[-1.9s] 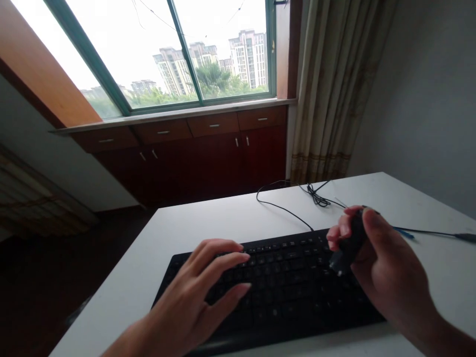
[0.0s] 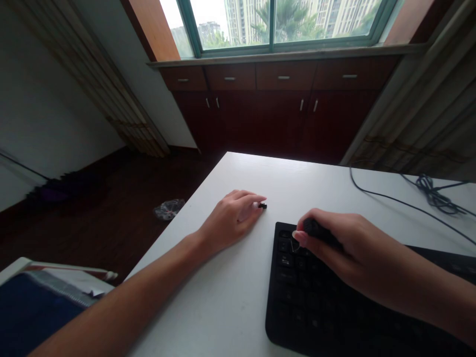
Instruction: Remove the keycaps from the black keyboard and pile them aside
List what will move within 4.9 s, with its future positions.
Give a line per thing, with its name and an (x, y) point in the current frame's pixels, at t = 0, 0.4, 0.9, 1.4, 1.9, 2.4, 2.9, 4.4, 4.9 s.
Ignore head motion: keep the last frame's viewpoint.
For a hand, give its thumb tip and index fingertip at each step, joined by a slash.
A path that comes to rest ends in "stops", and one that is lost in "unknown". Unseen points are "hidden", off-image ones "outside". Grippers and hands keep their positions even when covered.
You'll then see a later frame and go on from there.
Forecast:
black keycap puller: (318, 232) (309, 233) (295, 240) (325, 234) (319, 245) (299, 216) (322, 235) (320, 199) (325, 200)
left hand: (261, 209)/(267, 200) (277, 239)/(284, 238) (285, 285)/(292, 207) (283, 268)/(297, 220) (290, 257)/(300, 241) (270, 214)/(276, 214) (285, 244)/(297, 242) (311, 293)/(296, 200) (338, 273)/(300, 203)
right hand: (297, 236)/(305, 247) (291, 238)/(305, 250) (285, 242)/(286, 244) (305, 238)/(305, 238) (303, 259)/(295, 232) (313, 224)/(327, 273) (324, 203)/(303, 213) (284, 196)/(297, 237) (292, 198)/(302, 234)

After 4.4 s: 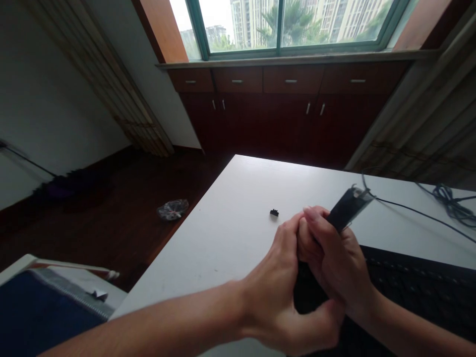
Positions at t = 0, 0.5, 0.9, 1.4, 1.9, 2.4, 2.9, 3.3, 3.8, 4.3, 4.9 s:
black keycap puller: (345, 211) (350, 212) (391, 201) (371, 205) (340, 208) (344, 202) (392, 195) (376, 196) (357, 213) (372, 227) (362, 226)
left hand: (336, 312)/(316, 210) (371, 294)/(319, 213) (338, 312)/(319, 219) (304, 281)/(313, 242) (284, 223)/(316, 218) (279, 217)/(316, 222) (307, 272)/(300, 253) (276, 217)/(279, 209) (274, 208)/(277, 202) (290, 240)/(313, 220) (325, 269)/(333, 223)
right hand: (306, 206)/(319, 249) (313, 208)/(324, 247) (339, 195)/(357, 234) (339, 204)/(348, 237) (311, 203)/(314, 250) (306, 198)/(317, 241) (346, 187)/(361, 220) (340, 188)/(353, 218) (323, 211)/(335, 240) (329, 222)/(342, 261) (320, 224)/(330, 263)

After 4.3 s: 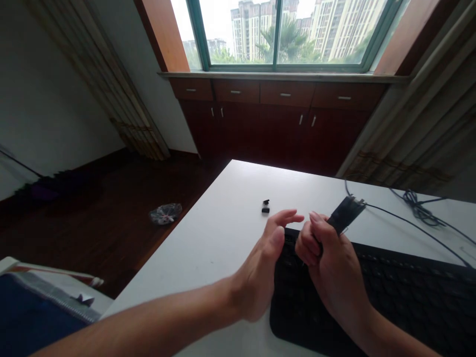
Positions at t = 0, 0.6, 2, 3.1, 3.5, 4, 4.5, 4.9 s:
black keycap puller: (341, 217) (335, 217) (340, 202) (327, 217) (340, 219) (345, 218) (317, 213) (338, 222)
left hand: (277, 228)/(298, 215) (303, 247)/(313, 216) (274, 231)/(297, 220) unknown
right hand: (309, 214)/(319, 246) (303, 217)/(310, 249) (305, 207)/(322, 235) (299, 215)/(306, 243) (307, 216)/(310, 247) (311, 214)/(316, 243) (293, 213)/(300, 238) (307, 217)/(307, 247)

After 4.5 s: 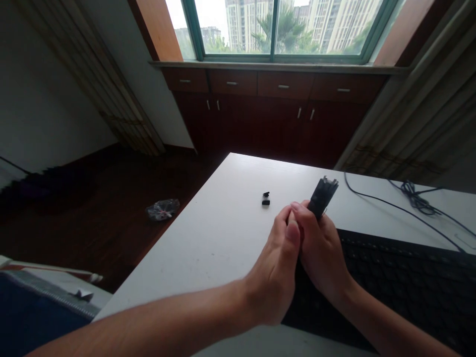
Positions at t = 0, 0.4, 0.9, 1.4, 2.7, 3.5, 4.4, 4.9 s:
black keycap puller: (319, 201) (346, 210) (344, 201) (333, 205) (343, 208) (378, 197) (353, 212) (334, 229)
black keycap: hidden hidden hidden hidden hidden (301, 236) (263, 200) (263, 200)
left hand: (292, 222)/(304, 201) (308, 237)/(314, 205) (277, 220)/(299, 210) (299, 227)/(308, 202) (293, 221)/(312, 208) (297, 243)/(298, 232) (293, 256)/(293, 244) (332, 350)/(316, 220)
right hand: (295, 202)/(302, 227) (309, 206)/(309, 235) (309, 198)/(317, 228) (299, 206)/(302, 232) (306, 203)/(308, 233) (334, 188)/(346, 216) (315, 205)/(325, 234) (299, 227)/(306, 256)

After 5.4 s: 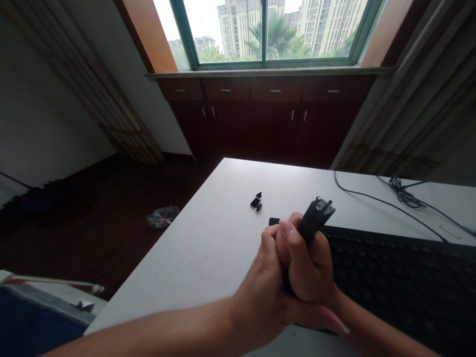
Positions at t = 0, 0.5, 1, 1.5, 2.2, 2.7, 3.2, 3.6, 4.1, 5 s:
black keycap puller: (312, 222) (339, 204) (340, 184) (313, 263) (313, 263) (347, 198) (322, 204) (332, 212) (281, 211) (325, 192)
black keyboard: (387, 283) (387, 283) (387, 283) (382, 282) (403, 274) (410, 275) (394, 269) (379, 266) (364, 263) (383, 260)
left hand: (338, 333)/(288, 221) (302, 304)/(298, 233) (256, 204)/(259, 192) (254, 194)/(256, 191) (281, 307)/(302, 232) (296, 313)/(309, 235) (305, 316)/(284, 206) (311, 316)/(285, 205) (328, 306)/(295, 213) (303, 294)/(297, 221)
right hand: (284, 222)/(291, 254) (304, 203)/(315, 226) (314, 186)/(332, 214) (340, 345)/(313, 262) (332, 314)/(312, 240) (319, 186)/(310, 222) (298, 200)/(302, 233) (309, 207)/(305, 236) (258, 213)/(274, 238) (292, 196)/(305, 229)

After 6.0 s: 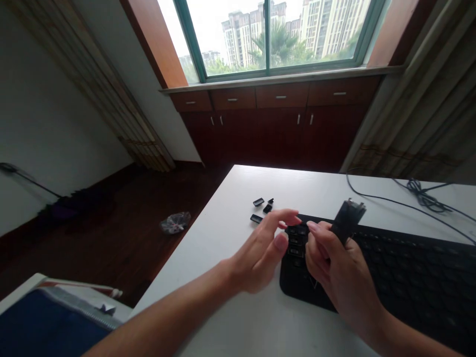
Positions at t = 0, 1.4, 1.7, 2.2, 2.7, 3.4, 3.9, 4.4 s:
black keycap puller: (344, 224) (354, 244) (365, 252) (392, 208) (376, 204) (373, 204) (352, 215) (304, 216)
left hand: (286, 236)/(302, 215) (348, 344)/(326, 239) (348, 347)/(323, 240) outside/(366, 345) unknown
right hand: (307, 221)/(325, 258) (312, 234)/(321, 273) (319, 235)/(325, 277) (339, 201)/(357, 235) (333, 199)/(352, 230) (331, 202)/(349, 233) (312, 215)/(333, 251) (276, 219)/(292, 247)

